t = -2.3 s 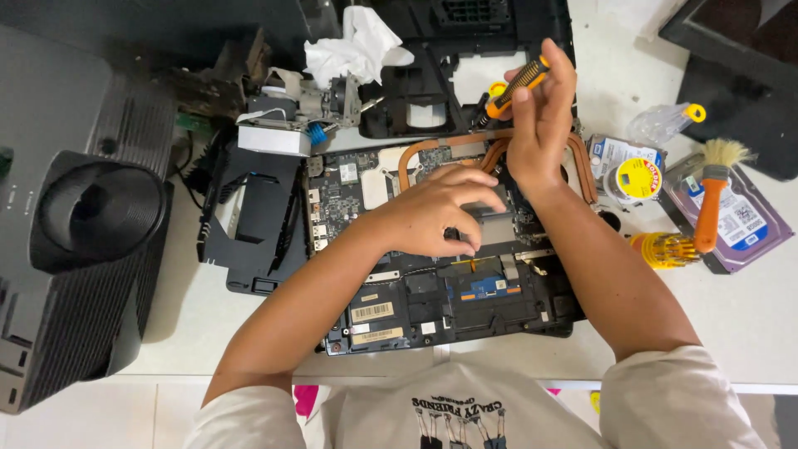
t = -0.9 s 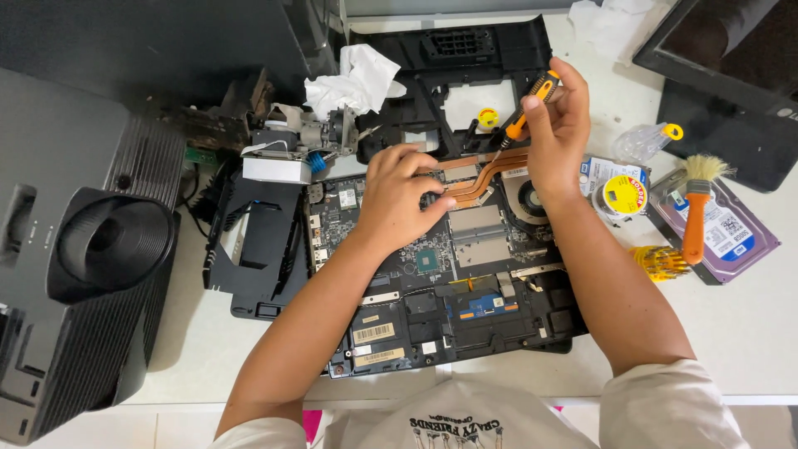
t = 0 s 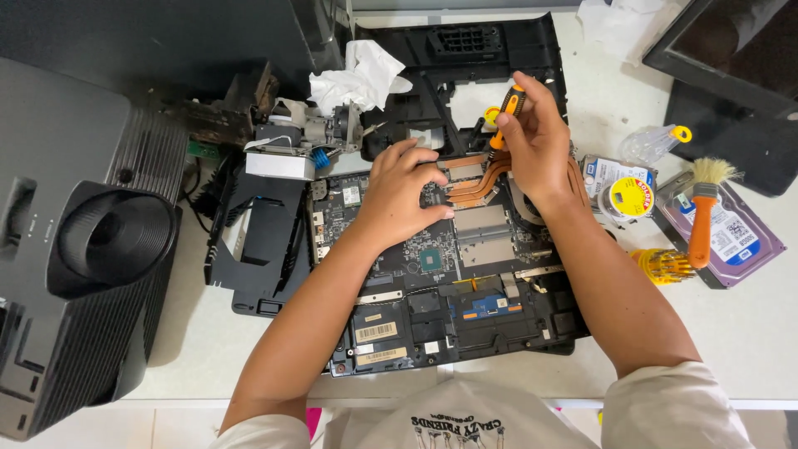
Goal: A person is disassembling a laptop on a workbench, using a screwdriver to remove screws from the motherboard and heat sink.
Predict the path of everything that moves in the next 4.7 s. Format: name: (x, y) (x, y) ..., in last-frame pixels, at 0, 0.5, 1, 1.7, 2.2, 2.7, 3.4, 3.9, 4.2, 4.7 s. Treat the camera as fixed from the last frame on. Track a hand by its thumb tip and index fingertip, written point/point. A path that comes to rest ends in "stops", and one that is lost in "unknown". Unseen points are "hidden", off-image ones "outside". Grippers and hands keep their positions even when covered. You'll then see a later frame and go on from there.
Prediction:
orange and black screwdriver: (509, 115) (548, 132) (550, 180) (533, 197) (526, 193) (526, 194) (568, 176) (632, 156) (700, 163) (611, 191)
left hand: (450, 215)/(443, 188) (447, 212)/(451, 181) (437, 193)/(446, 174) (448, 212)/(444, 185) stops
right hand: (504, 114)/(515, 77) (531, 141)/(569, 113) (549, 175)/(561, 168) (523, 202)/(525, 183) (519, 205)/(521, 178) (518, 204)/(521, 184) (552, 177)/(557, 158) (626, 159)/(642, 141) (691, 167)/(711, 149) (593, 187)/(603, 167)

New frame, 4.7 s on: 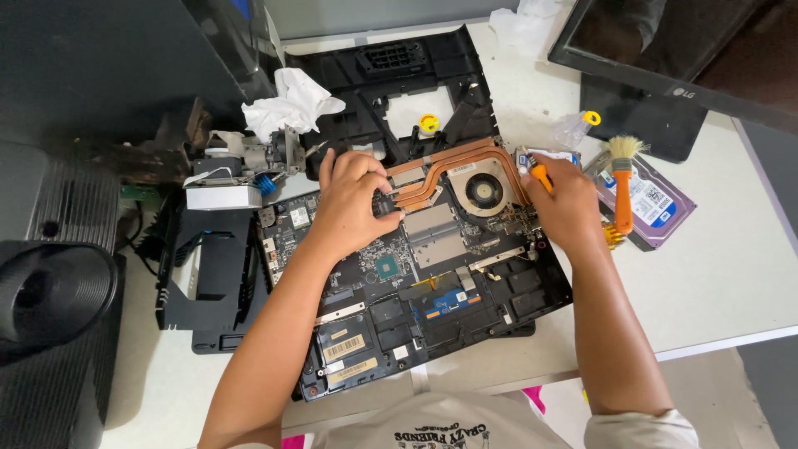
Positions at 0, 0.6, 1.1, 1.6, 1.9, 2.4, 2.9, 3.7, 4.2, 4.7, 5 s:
orange and black screwdriver: (542, 177) (520, 138) (494, 137) (456, 158) (456, 158) (459, 160) (460, 156) (392, 168) (389, 173) (361, 168) (364, 171)
left hand: (397, 215)/(386, 196) (398, 218)/(387, 197) (398, 219)/(387, 199) (333, 164)/(343, 148) (338, 199)/(355, 183) (371, 179)/(372, 155) (350, 173)/(364, 149) (338, 202)/(342, 181) stops
right hand: (526, 175)/(532, 156) (506, 141)/(510, 129) (489, 149)/(490, 126) (451, 166)/(451, 145) (450, 165)/(450, 145) (453, 164)/(453, 144) (456, 160)/(455, 142) (398, 173)/(401, 145) (393, 179)/(397, 148) (353, 168)/(351, 140) (354, 172)/(355, 144)

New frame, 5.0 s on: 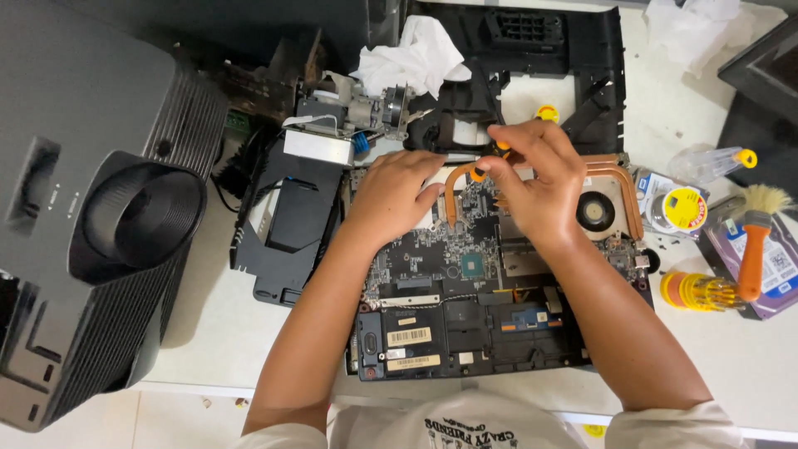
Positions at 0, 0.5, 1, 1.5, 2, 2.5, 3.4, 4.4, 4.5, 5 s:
right hand: (478, 157)/(491, 127) (472, 157)/(482, 133) (476, 165)/(497, 137) (484, 162)/(503, 133) (476, 170)/(494, 137) (502, 157)/(494, 130) (521, 144)/(508, 126) (522, 155)/(505, 143) (494, 171)/(498, 146) (496, 166)/(510, 147)

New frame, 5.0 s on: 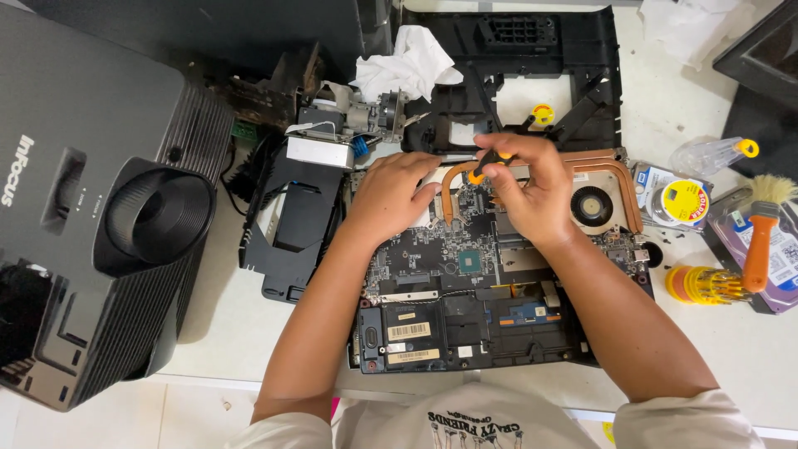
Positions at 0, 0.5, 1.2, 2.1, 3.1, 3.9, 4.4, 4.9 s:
left hand: (433, 187)/(439, 163) (435, 187)/(439, 164) (434, 185)/(439, 163) (435, 186)/(439, 164) (434, 186)/(439, 164) (453, 212)/(456, 179) (455, 212)/(455, 191) (453, 206)/(454, 186)
right hand: (487, 163)/(499, 144) (484, 167)/(489, 142) (503, 158)/(510, 123) (466, 176)/(480, 146) (483, 169)/(483, 152) (512, 156)/(501, 140) (507, 161)/(499, 140) (479, 171)/(492, 145)

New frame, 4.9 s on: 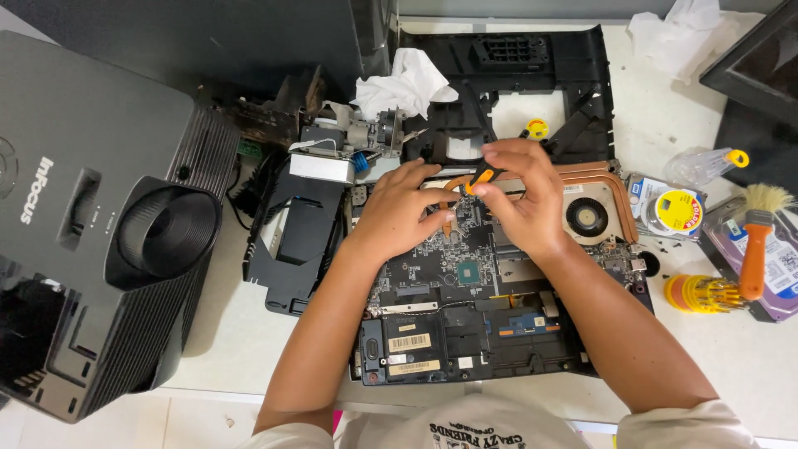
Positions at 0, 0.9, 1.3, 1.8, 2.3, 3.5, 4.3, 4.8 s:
left hand: (452, 217)/(453, 198) (452, 216)/(455, 198) (452, 215)/(454, 197) (452, 216)/(453, 197) (453, 216)/(452, 216) (473, 254)/(461, 218) (475, 249)/(460, 216) (474, 247)/(462, 216)
right hand: (475, 183)/(487, 158) (480, 182)/(484, 160) (497, 171)/(489, 155) (491, 174)/(492, 151) (486, 175)/(481, 152) (467, 183)/(477, 150) (490, 159)/(481, 138) (498, 156)/(490, 138)

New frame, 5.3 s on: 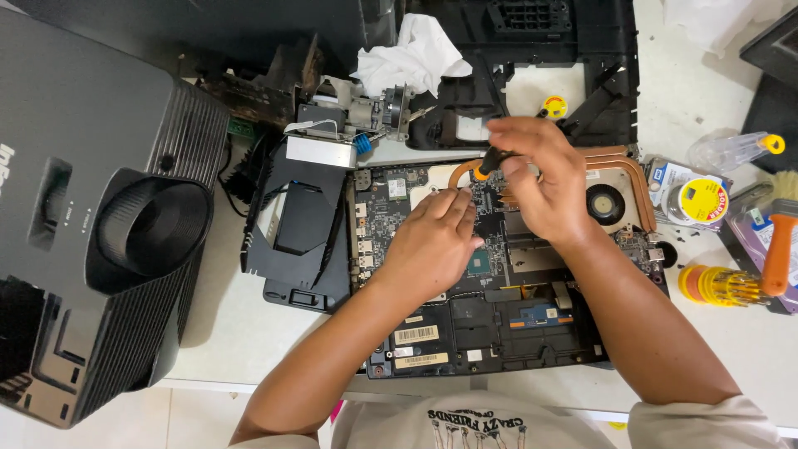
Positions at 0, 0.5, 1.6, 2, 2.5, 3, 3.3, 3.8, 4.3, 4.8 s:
orange and black screwdriver: (493, 161) (491, 165) (599, 254) (573, 282) (695, 267) outside outside (779, 282) outside (644, 279)
yellow screwdriver bit holder: (717, 286) (717, 286) (717, 286) (717, 286) (717, 286) (717, 286) (717, 286) (706, 289) (762, 303) (594, 259)
orange-handled brush: (782, 232) (782, 232) (782, 232) (782, 232) (782, 232) (782, 232) (782, 232) (782, 232) outside (736, 255)
left hand: (483, 240)/(470, 205) (481, 241)/(470, 207) (510, 273)/(520, 230) (526, 289)/(512, 290) (517, 281)/(517, 275) (504, 260)/(517, 236) (505, 258)/(511, 234) (499, 253)/(505, 232) (493, 249)/(499, 228) (505, 260)/(513, 231)
right hand: (506, 152)/(490, 136) (481, 166)/(495, 141) (611, 258)/(634, 237) (584, 291)/(613, 270) (720, 278)/(727, 275) outside (797, 243)/outside (688, 293)/(719, 267) (763, 317)/outside (575, 272)/(634, 216)

